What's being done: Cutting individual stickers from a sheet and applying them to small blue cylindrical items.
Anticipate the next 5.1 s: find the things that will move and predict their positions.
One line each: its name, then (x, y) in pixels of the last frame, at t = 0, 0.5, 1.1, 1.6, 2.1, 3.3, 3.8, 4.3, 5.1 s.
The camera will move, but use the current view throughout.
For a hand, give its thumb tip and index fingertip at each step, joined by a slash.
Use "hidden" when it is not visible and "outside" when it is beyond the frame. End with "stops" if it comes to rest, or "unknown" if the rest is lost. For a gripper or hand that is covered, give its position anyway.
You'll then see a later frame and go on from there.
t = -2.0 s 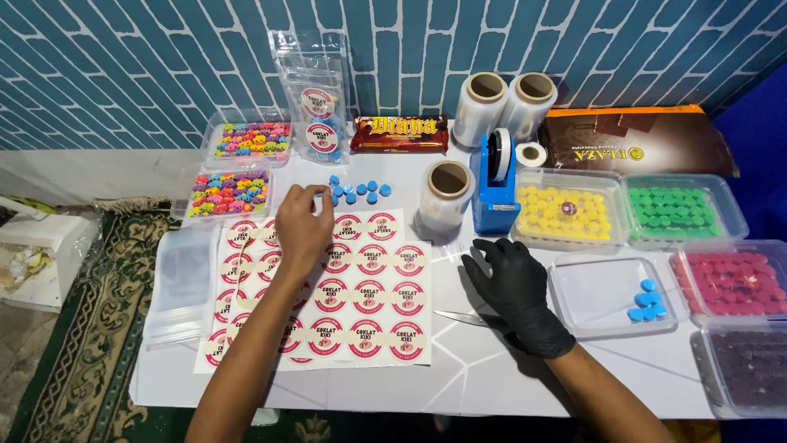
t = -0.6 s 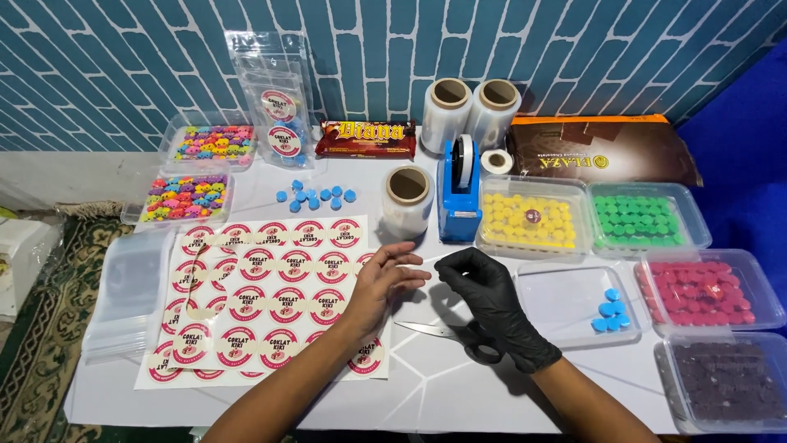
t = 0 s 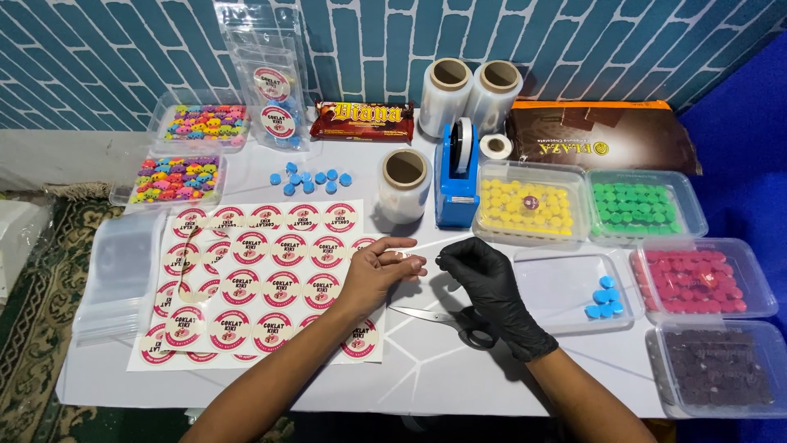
small blue cylindrical candy: hidden hidden hidden hidden hidden (601, 259) (531, 299) (494, 269) (425, 271)
clear plastic tray of blue candies: (569, 293) (569, 293) (569, 293) (569, 293) (569, 293) (565, 293) (552, 284) stops
small piece of clear plastic film: (430, 261) (428, 267) (427, 264) (419, 264) (411, 265) (415, 266) (413, 269) (413, 270) (418, 275)
left hand: (420, 265)/(416, 243) (415, 261)/(416, 256) (408, 252)/(413, 248) (403, 254)/(416, 253) (403, 253)/(415, 256) (405, 254)/(416, 258) (405, 255)/(416, 259) (406, 256)/(418, 257) (414, 262)/(420, 265)
right hand: (440, 261)/(443, 252) (439, 258)/(443, 253) (437, 260)/(440, 257) (512, 244)/(516, 234) (601, 284)/(612, 292) (604, 257)/(609, 253) (534, 293)/(525, 282) (493, 269)/(487, 254) (419, 273)/(420, 259)

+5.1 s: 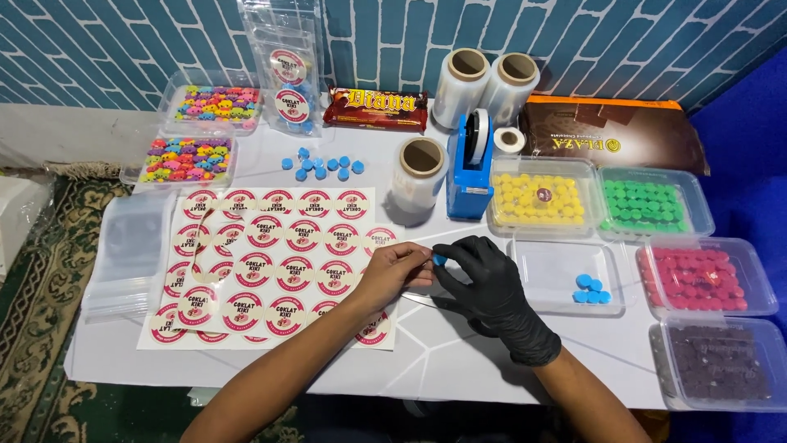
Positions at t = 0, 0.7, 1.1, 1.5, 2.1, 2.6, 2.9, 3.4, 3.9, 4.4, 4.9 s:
left hand: (428, 251)/(434, 255) (431, 251)/(438, 255) (431, 249)/(439, 254) (438, 256)/(441, 252) (439, 255)/(437, 249) (442, 259)/(439, 246) (435, 256)/(434, 252) (437, 255)/(437, 252) (433, 253)/(433, 248) (431, 250)/(433, 240) (442, 260)/(444, 250)
right hand: (434, 261)/(436, 247) (444, 262)/(439, 250) (448, 261)/(444, 246) (445, 260)/(453, 229) (442, 259)/(445, 244) (448, 257)/(452, 245) (444, 260)/(447, 251) (441, 264)/(445, 261) (441, 275)/(440, 267) (452, 309)/(442, 303) (442, 266)/(443, 248)

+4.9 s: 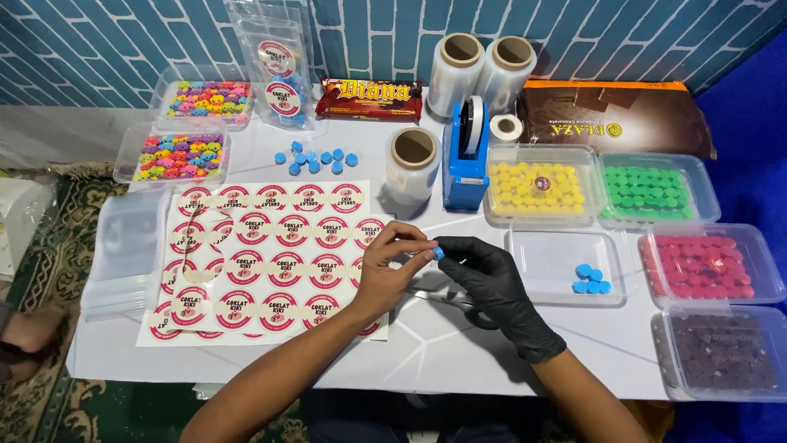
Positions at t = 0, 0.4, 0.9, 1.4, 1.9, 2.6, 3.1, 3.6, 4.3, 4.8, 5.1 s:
right hand: (435, 258)/(436, 240) (434, 268)/(436, 243) (429, 267)/(438, 257) (437, 266)/(448, 246) (436, 265)/(442, 243) (447, 266)/(444, 246) (441, 273)/(446, 251) (446, 269)/(448, 249) (450, 260)/(445, 255) (455, 249)/(449, 253) (444, 264)/(447, 248)

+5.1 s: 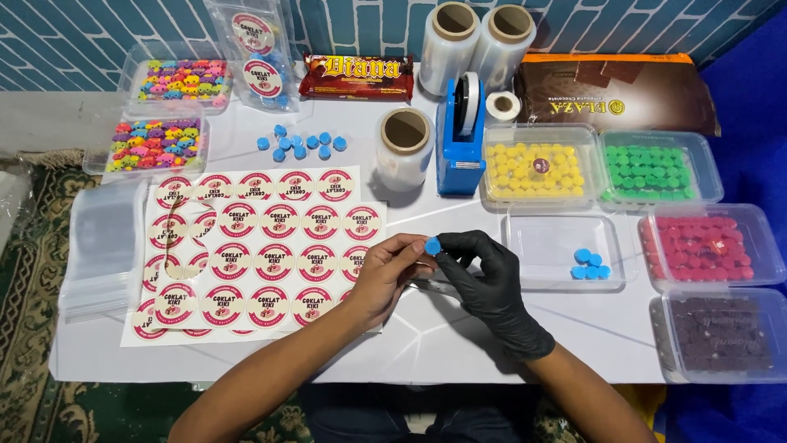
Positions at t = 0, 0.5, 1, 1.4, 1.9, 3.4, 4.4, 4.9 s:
left hand: (419, 244)/(432, 242) (421, 245)/(431, 247) (425, 251)/(437, 253) (424, 242)/(434, 245) (422, 245)/(435, 231) (430, 257)/(440, 261) (428, 264)/(438, 255) (429, 253)/(431, 256)

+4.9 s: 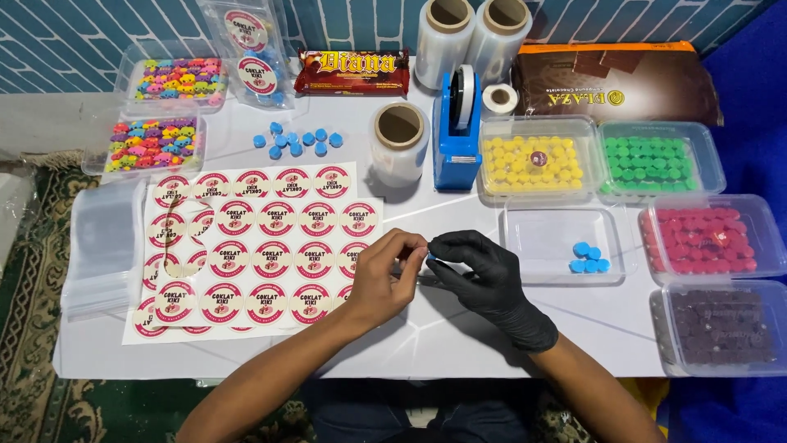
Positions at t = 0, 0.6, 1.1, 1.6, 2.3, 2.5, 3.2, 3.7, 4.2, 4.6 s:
left hand: (424, 248)/(427, 251) (412, 242)/(418, 241) (428, 250)/(429, 244) (426, 248)/(436, 238) (427, 258)/(436, 258) (429, 261)/(433, 254) (426, 247)/(429, 250) (430, 252)/(439, 247) (426, 254)/(432, 258) (420, 251)/(428, 256)
right hand: (432, 265)/(435, 245) (426, 265)/(430, 232) (434, 244)/(434, 232) (438, 245)/(433, 241) (444, 249)/(437, 248) (438, 251)/(431, 247) (439, 253)/(442, 237) (442, 241)/(441, 232) (432, 249)/(432, 238) (428, 261)/(433, 251)

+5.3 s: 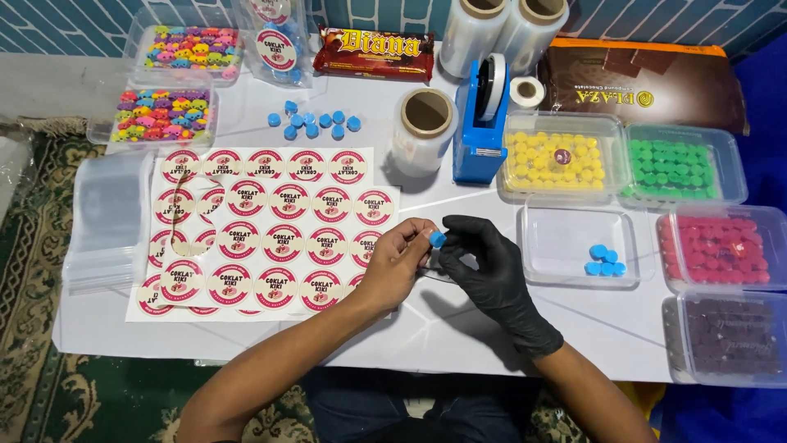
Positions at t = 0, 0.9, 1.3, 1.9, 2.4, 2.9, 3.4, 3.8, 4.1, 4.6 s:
small blue cylindrical candy: (437, 239) (438, 233) (443, 238) (372, 174) (389, 187) (409, 203) (410, 207) (428, 224) (433, 228) (435, 227)
black-handled scissors: (445, 277) (445, 277) (445, 277) (461, 280) (503, 257) (495, 244) (499, 221) stops
clear plastic tray of blue candies: (578, 246) (578, 246) (578, 246) (578, 246) (578, 246) (578, 246) (590, 251) stops
left hand: (430, 231)/(442, 239) (427, 228)/(435, 234) (437, 231)/(441, 243) (364, 176)/(371, 173) (382, 186)/(389, 187) (402, 201)/(407, 203) (401, 205)/(409, 206) (419, 216)/(423, 222) (423, 223)/(427, 229) (423, 228)/(430, 230)
right hand: (438, 254)/(448, 220) (452, 250)/(468, 211) (445, 245)/(452, 227) (475, 320)/(462, 289) (470, 291)/(490, 255) (468, 279)/(484, 246) (478, 258)/(492, 227) (440, 241)/(444, 209) (428, 234)/(434, 218) (433, 236)/(439, 219)

